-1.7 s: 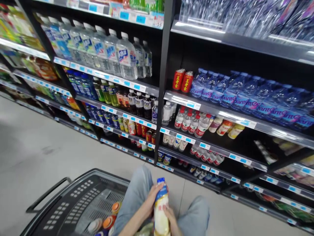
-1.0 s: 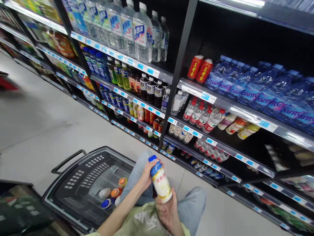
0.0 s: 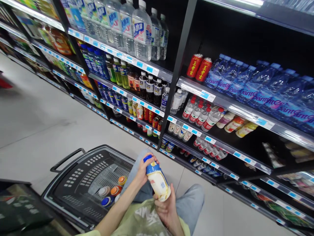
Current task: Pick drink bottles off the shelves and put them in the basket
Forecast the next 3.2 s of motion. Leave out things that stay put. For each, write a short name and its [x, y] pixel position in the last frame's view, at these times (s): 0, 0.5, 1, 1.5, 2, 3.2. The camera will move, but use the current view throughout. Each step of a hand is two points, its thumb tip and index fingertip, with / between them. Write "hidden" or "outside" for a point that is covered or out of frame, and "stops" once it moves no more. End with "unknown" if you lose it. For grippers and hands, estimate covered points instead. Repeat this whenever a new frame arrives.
left hand: [155, 158]/[153, 156] [155, 158]/[152, 155] [155, 156]/[151, 153] [152, 157]/[149, 155] [151, 156]/[148, 154] [147, 157]/[144, 156]
right hand: [171, 183]/[155, 191] [172, 185]/[158, 199] [152, 201]/[160, 180] [170, 182]/[156, 193] [168, 184]/[156, 190] [165, 182]/[154, 192]

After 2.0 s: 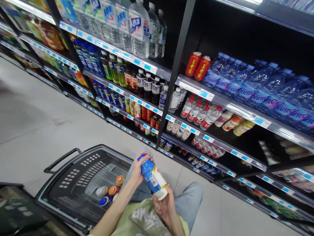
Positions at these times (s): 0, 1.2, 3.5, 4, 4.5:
blue-capped white and blue drink bottle: [154, 178] [151, 178] [142, 182] [135, 184] [110, 169]
left hand: [149, 156]/[146, 154] [145, 157]/[142, 155] [133, 164]/[134, 167] [124, 166]/[125, 170] [112, 163]/[109, 166]

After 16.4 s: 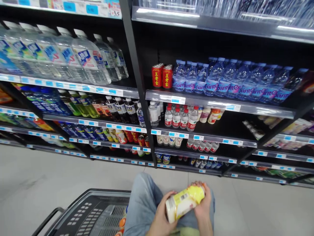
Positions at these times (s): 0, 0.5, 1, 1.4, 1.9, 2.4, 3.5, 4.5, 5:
orange-capped yellow and white drink bottle: [185, 202] [187, 204] [184, 203] [186, 208] [187, 208] [187, 207] [190, 210] [190, 209] [192, 212]
right hand: [202, 183]/[200, 188] [203, 183]/[201, 185] [201, 190]/[202, 191] [202, 190]/[203, 193] [203, 188]/[202, 187] [208, 198]/[207, 190] [208, 196]/[207, 192] [209, 198]/[209, 196] [207, 194]/[208, 195]

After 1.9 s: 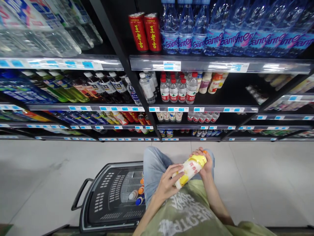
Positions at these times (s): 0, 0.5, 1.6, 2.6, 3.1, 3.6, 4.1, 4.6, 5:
left hand: [181, 180]/[184, 173] [183, 178]/[179, 165] [184, 182]/[187, 171] [185, 183]/[183, 166] [183, 183]/[189, 172] [184, 182]/[190, 176] [186, 184]/[187, 171] [186, 183]/[182, 166] [187, 181]/[181, 166]
right hand: [204, 152]/[202, 151] [208, 159]/[207, 153] [208, 158]/[207, 155] [210, 159]/[209, 157] [208, 157]/[209, 157] [208, 157]/[208, 156] [212, 157]/[208, 154] [211, 158]/[207, 155] [207, 156]/[206, 156]

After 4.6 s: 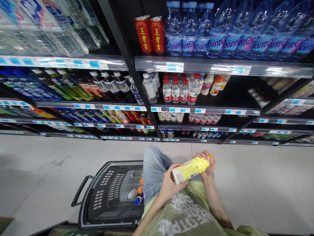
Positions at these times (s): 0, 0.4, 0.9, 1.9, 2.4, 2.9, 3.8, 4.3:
orange-capped yellow and white drink bottle: [192, 169] [191, 169] [191, 169] [179, 172] [173, 173] [167, 174] [134, 174] [125, 179]
left hand: [186, 183]/[181, 166] [186, 181]/[181, 166] [184, 179]/[185, 165] [178, 182]/[177, 159] [176, 182]/[171, 162] unknown
right hand: [211, 159]/[207, 156] [207, 157]/[206, 157] [202, 157]/[203, 157] [170, 177]/[175, 175] [168, 185]/[169, 170] [173, 189]/[172, 178] [164, 183]/[162, 178] [164, 191]/[162, 188]

